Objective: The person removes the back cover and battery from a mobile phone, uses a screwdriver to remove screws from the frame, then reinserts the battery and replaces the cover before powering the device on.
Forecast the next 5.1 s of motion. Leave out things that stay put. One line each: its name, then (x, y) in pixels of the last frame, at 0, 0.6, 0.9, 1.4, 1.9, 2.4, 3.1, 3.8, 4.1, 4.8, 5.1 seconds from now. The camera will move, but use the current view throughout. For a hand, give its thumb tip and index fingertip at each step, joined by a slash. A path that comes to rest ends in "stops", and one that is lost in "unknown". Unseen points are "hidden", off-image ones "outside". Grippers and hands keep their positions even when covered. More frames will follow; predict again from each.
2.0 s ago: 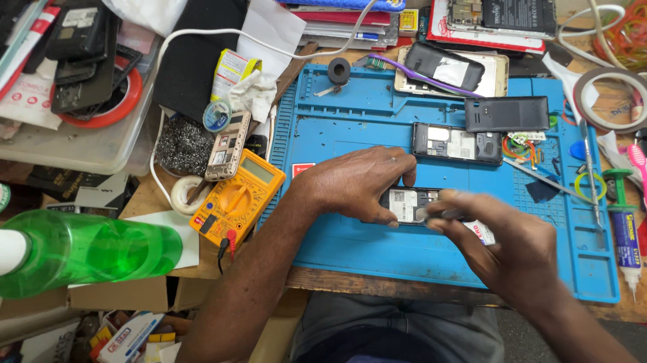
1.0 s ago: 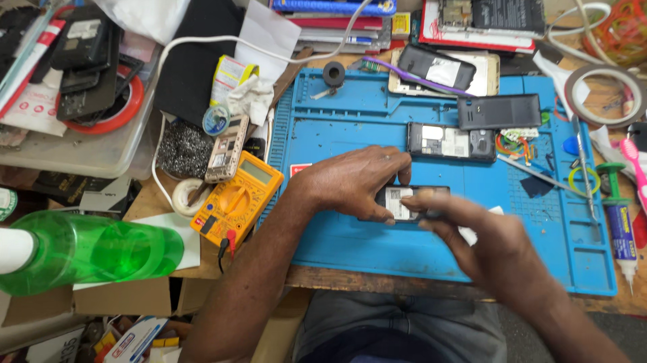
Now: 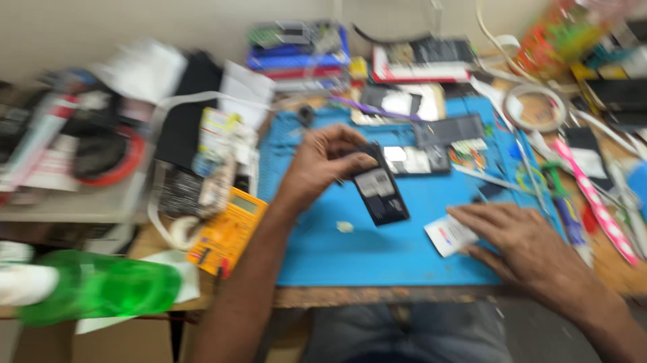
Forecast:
black Jio keypad phone: (378, 186) (374, 179) (374, 181) (374, 178) (375, 177) (378, 146) (322, 134) (344, 141) (351, 146) (376, 159) (372, 164)
white phone battery: (450, 234) (470, 217) (425, 195) (375, 190) (376, 186) (355, 166) (326, 136) (347, 146) hidden hidden hidden
black phone back cover: (450, 131) (450, 131) (450, 131) (450, 131) (450, 131) (450, 131) (450, 131) (440, 95) (355, 144) (377, 160) (372, 165)
left hand: (375, 164)/(372, 150) (375, 150)/(375, 141) (372, 153)/(383, 142) (363, 143)/(379, 139) (364, 144)/(378, 141) (349, 128)/(360, 116) (296, 110)/(329, 103) (310, 117)/(346, 104) (318, 124)/(353, 113) (374, 140)/(380, 135) (360, 128)/(366, 131)
right hand: (473, 251)/(458, 213) (477, 229)/(470, 215) (435, 204)/(433, 169) (377, 189)/(369, 170) (386, 199)/(367, 188) (383, 183)/(383, 138) (398, 145)/(391, 129) (450, 127)/(444, 106) (374, 156)/(365, 142) (386, 128)/(380, 115) (382, 149)/(376, 134)

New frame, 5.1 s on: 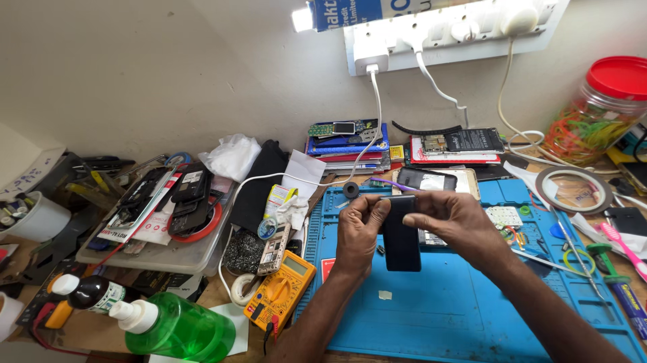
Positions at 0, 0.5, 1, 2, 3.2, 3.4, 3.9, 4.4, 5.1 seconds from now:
black Jio keypad phone: (401, 234) (403, 219) (400, 201) (386, 213) (402, 187) (394, 181) (387, 176) (384, 176) (371, 168)
black phone back cover: (401, 234) (403, 219) (400, 201) hidden hidden hidden hidden hidden hidden
left hand: (389, 203)/(396, 205) (400, 216)/(401, 210) (393, 212)/(399, 211) (374, 200)/(380, 198) (416, 203)/(407, 186) (407, 198)/(401, 182) (399, 195)/(393, 174) (394, 194)/(390, 175) (380, 188)/(371, 161)
right hand: (410, 221)/(405, 207) (412, 228)/(406, 221) (412, 230)/(402, 213) (409, 223)/(397, 212) (489, 168)/(483, 149) (489, 166)/(483, 149) (547, 159)/(543, 144) (477, 235)/(470, 210) (440, 271)/(444, 263)

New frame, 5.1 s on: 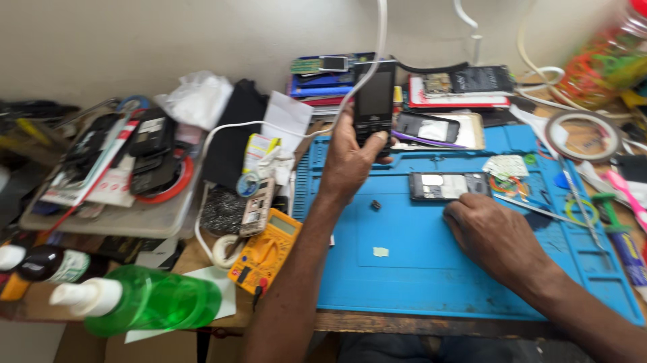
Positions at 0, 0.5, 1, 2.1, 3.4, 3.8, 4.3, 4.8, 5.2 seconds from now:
black Jio keypad phone: (373, 109) (359, 104) (343, 99) (333, 97) (415, 137) (426, 145) (424, 143) (424, 153) (423, 152)
small dark phone component: (375, 205) (374, 204) hidden hidden hidden hidden hidden (382, 155) (382, 155)
left hand: (384, 133)/(373, 101) (369, 128)/(358, 95) (355, 123)/(342, 88) (348, 121)/(336, 87) (409, 138)/(419, 127) (418, 144)/(428, 130) (425, 155)/(428, 137) (432, 170)/(429, 141) (433, 167)/(426, 145)
right hand: (446, 223)/(450, 215) (377, 204)/(375, 200) (372, 163)/(359, 154) (348, 215)/(330, 186) (444, 159)/(435, 146) (439, 164)/(435, 157) (439, 167)/(439, 161) (440, 170)/(439, 168) (439, 172)/(437, 166)

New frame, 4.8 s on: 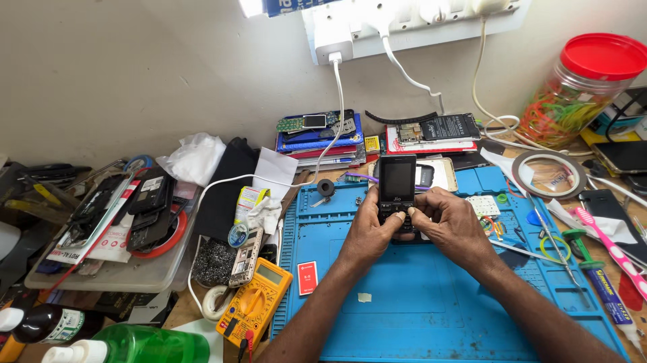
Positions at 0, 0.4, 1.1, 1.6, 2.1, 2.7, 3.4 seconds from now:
black Jio keypad phone: (396, 197) (396, 196) (397, 196) (396, 197) (412, 207) (424, 213) (393, 204)
black and silver screwdriver: hidden hidden hidden hidden hidden (506, 282) (580, 276)
left hand: (403, 213)/(399, 186) (404, 211)/(398, 189) (404, 213)/(398, 192) (404, 213)/(399, 190) (395, 197)/(416, 197) (411, 204)/(424, 199) (397, 195)/(400, 193)
right hand: (412, 212)/(413, 210) (411, 214)/(411, 208) (413, 215)/(417, 217) (414, 215)/(416, 216) (420, 198)/(427, 166) (468, 159)/(458, 163) (569, 284)/(570, 267)

